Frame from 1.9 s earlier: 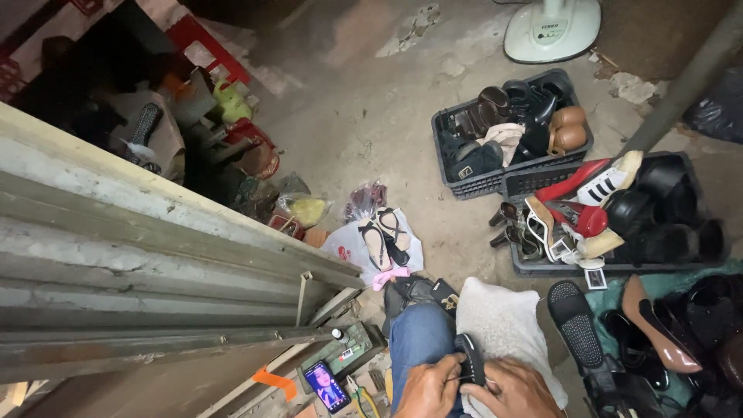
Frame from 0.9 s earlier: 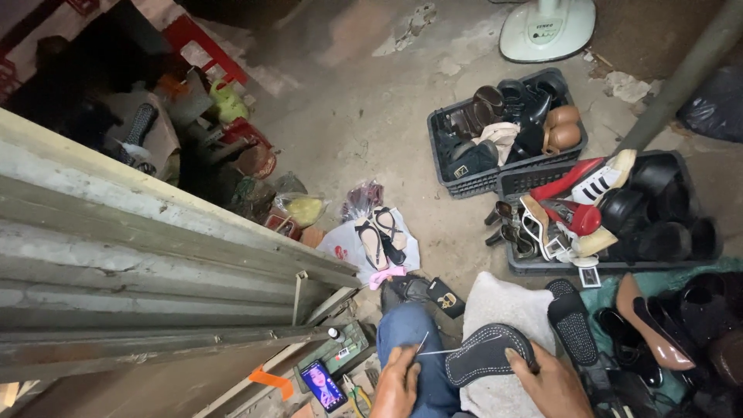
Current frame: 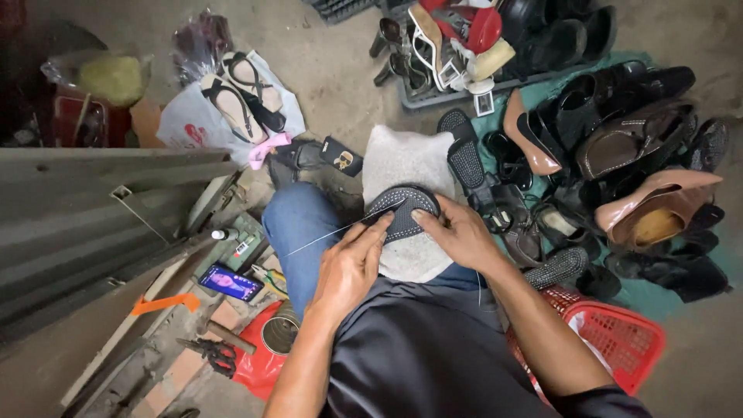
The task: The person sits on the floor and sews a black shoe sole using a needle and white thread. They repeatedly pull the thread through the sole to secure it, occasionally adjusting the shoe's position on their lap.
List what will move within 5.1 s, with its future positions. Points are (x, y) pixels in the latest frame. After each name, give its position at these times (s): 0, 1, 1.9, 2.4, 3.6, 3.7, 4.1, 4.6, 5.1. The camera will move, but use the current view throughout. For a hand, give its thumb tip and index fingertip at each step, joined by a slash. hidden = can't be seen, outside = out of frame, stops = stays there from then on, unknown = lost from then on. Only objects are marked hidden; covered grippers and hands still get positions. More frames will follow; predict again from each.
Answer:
black shoe sole with white stitching: (401, 214) (379, 219) (356, 239) (359, 236) (359, 235) (357, 245) (366, 225) (380, 219) (379, 218)
sewing awl needle: (391, 210) hidden (343, 233) (342, 235) (336, 234) (342, 237) (351, 233) (365, 226) (364, 222)
white thread: (331, 235) hidden hidden hidden (345, 231) (348, 231) (335, 232) (317, 233) (310, 235)
left hand: (381, 237)/(395, 219) (355, 241)/(377, 217) (337, 244)/(340, 240) (336, 246)/(340, 243) (343, 243)/(336, 227) (348, 241)/(350, 237) (339, 257)/(342, 254) (358, 238)/(357, 265) (370, 225)/(369, 220)
right hand: (418, 214)/(424, 223) (379, 243)/(393, 229) (392, 236)/(375, 230) (378, 233)/(370, 223) (367, 234)/(358, 231) (369, 236)/(359, 245) (366, 242)/(366, 205) (388, 221)/(402, 220) (386, 220)/(405, 228)

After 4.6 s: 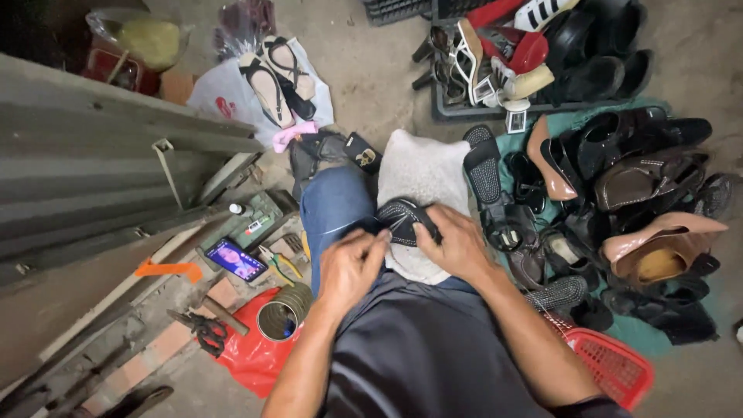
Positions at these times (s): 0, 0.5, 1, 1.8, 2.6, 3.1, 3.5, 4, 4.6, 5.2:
black shoe sole with white stitching: (405, 222) (404, 221) (397, 226) (393, 228) (396, 227) (409, 219) (405, 220) (405, 220) (404, 221) (380, 231)
sewing awl needle: (392, 226) (387, 223) (271, 268) hidden (404, 256) (398, 225) (416, 219) (416, 217) hidden hidden
white thread: (342, 228) (333, 228) (341, 244) (446, 206) (327, 251) (332, 237) (338, 239) (339, 239) (308, 251) (342, 244)
left hand: (385, 238)/(378, 264) (394, 226)/(393, 222) (277, 278)/(269, 277) (390, 255)/(397, 227) (397, 253)/(409, 230) (385, 247)/(394, 228) (395, 247)/(416, 226) (395, 245)/(418, 225) (386, 242)/(406, 231) (366, 240)/(374, 232)
right hand: (414, 225)/(426, 226) (413, 224)/(429, 234) (418, 225)/(435, 239) (472, 195)/(480, 211) (417, 252)/(426, 238) (435, 229)/(442, 240) (435, 229)/(440, 238) (436, 229)/(441, 237) (411, 239)/(432, 249) (412, 221)/(412, 205)

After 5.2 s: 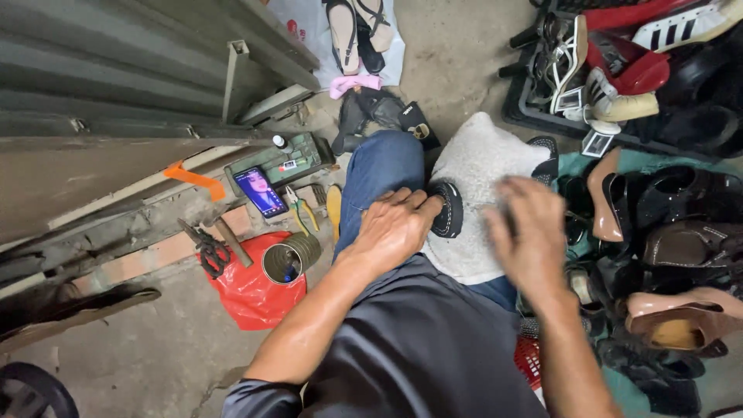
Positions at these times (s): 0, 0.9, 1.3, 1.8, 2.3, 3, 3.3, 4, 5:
black shoe sole with white stitching: (443, 208) (442, 213) (438, 215) (443, 213) (453, 208) (452, 203) (440, 208) (446, 205) (470, 216)
sewing awl needle: hidden (433, 212) (356, 214) (409, 213) (440, 214) (340, 225) (289, 212) hidden hidden
white thread: (407, 209) (462, 215) (399, 210) (431, 207) (447, 211) (395, 218) (380, 207) (384, 206) (453, 195)
left hand: (429, 212)/(438, 207) (437, 217)/(427, 217) (378, 226)/(344, 229) (415, 221)/(410, 214) (434, 217)/(428, 236) (348, 226)/(344, 235) (302, 221)/(296, 216) (430, 226)/(445, 210) (398, 198)/(411, 179)
right hand: (485, 208)/(491, 192) (463, 228)/(457, 209) (466, 227)/(465, 237) (440, 246)/(460, 202) (461, 233)/(480, 241) (460, 228)/(478, 234) (537, 216)/(549, 218) (524, 209)/(514, 243) (516, 208)/(518, 227)

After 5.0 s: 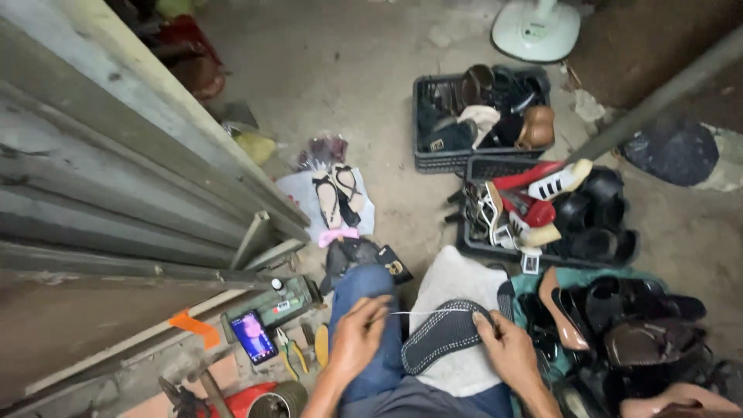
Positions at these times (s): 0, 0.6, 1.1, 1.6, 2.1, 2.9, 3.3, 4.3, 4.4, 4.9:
black shoe sole with white stitching: (446, 334) (457, 332) (480, 337) (501, 343) (504, 341) (493, 338) (491, 335) (456, 336) stops
sewing awl needle: hidden hidden (257, 343) hidden hidden hidden hidden (419, 318) (446, 330) (476, 334)
white thread: (424, 312) (386, 317) (416, 318) (428, 320) (429, 319) (423, 316) (420, 314) (372, 320) (386, 319) (391, 317)
left hand: (380, 320)/(389, 302) (272, 364)/(268, 357) (259, 350)/(242, 328) (263, 337)/(239, 317) (264, 336)/(244, 317) (280, 357)/(278, 354) (319, 334)/(320, 330) (405, 350)/(413, 320) (428, 357)/(440, 338) (453, 353)/(470, 344)
right hand: (478, 320)/(485, 338) (490, 321)/(493, 315) (514, 321)/(511, 331) (537, 325)/(531, 331) (540, 323)/(532, 331) (526, 320)/(521, 315) (527, 321)/(523, 332) (483, 354)/(490, 347) (481, 354)/(490, 354) (478, 353)/(491, 361)

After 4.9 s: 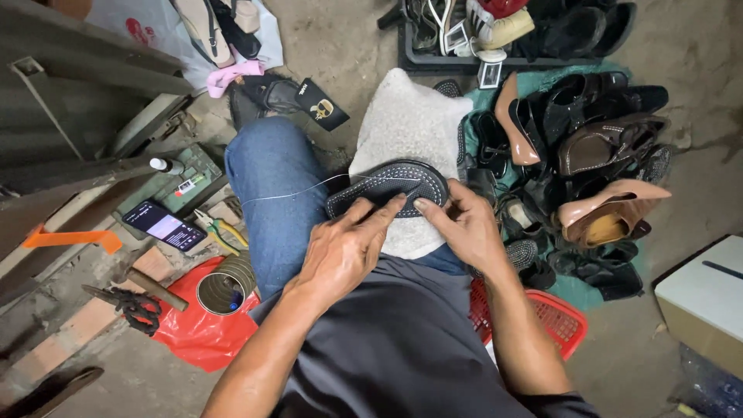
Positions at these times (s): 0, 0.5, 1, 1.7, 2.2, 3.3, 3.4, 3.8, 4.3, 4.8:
black shoe sole with white stitching: (390, 190) (391, 190) (392, 190) (390, 189) (389, 191) (348, 204) (346, 205) (343, 206) (348, 203) (348, 203)
sewing awl needle: (410, 192) (412, 191) (411, 193) (406, 192) hidden hidden (337, 198) (338, 197) (343, 193) (338, 200)
white thread: (302, 190) (302, 191) (304, 191) (302, 192) (292, 198) hidden hidden (357, 189) (368, 185) (362, 190)
left hand: (383, 220)/(403, 204) (382, 221)/(407, 204) (381, 222)/(406, 206) (379, 219)/(403, 205) (362, 223)/(388, 201) (333, 205)/(341, 204) (328, 202)/(334, 207) (328, 200)/(325, 216) (332, 201)/(329, 215) (336, 207)/(332, 212)
right hand: (418, 207)/(432, 212) (418, 207)/(433, 212) (417, 206)/(433, 211) (416, 206)/(432, 211) (396, 208)/(424, 217) (383, 200)/(381, 175) (371, 207)/(367, 202) (370, 221)/(363, 198) (377, 194)/(368, 182) (369, 199)/(362, 195)

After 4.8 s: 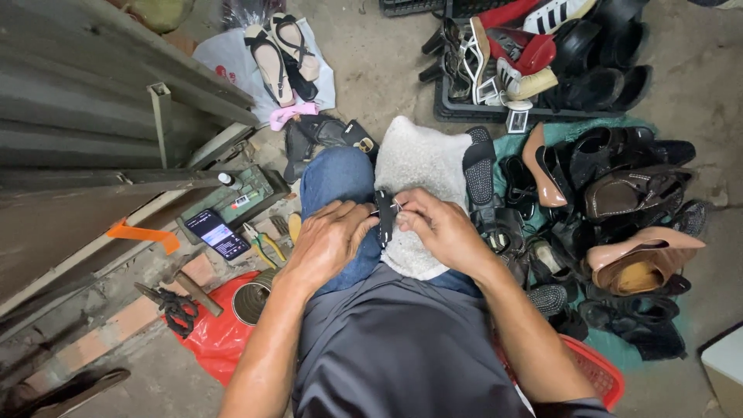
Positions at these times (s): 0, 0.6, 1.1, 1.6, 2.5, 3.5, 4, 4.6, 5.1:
black shoe sole with white stitching: (384, 216) (381, 218) (387, 218) (394, 210) (409, 207) (405, 205) (403, 205) (411, 205) (415, 205)
sewing awl needle: (376, 211) (310, 228) (362, 216) (373, 217) (393, 219) (403, 234) (409, 240) (413, 207) (421, 206)
white thread: (397, 206) (345, 210) (375, 211) (322, 213) (325, 215) (335, 218) stops
left hand: (374, 216)/(369, 222) (324, 233)/(299, 246) (368, 228)/(358, 217) (387, 238)/(385, 243) (396, 211)/(400, 211) (394, 230)/(409, 219) (399, 232)/(410, 213) (404, 227)/(412, 213) (402, 230)/(421, 211)
right hand: (403, 214)/(396, 211) (411, 223)/(410, 233) (384, 245)/(394, 192) (403, 232)/(407, 188) (415, 226)/(418, 184) (415, 224)/(432, 224) (513, 195)/(512, 221) (429, 221)/(443, 224) (438, 218)/(444, 223)

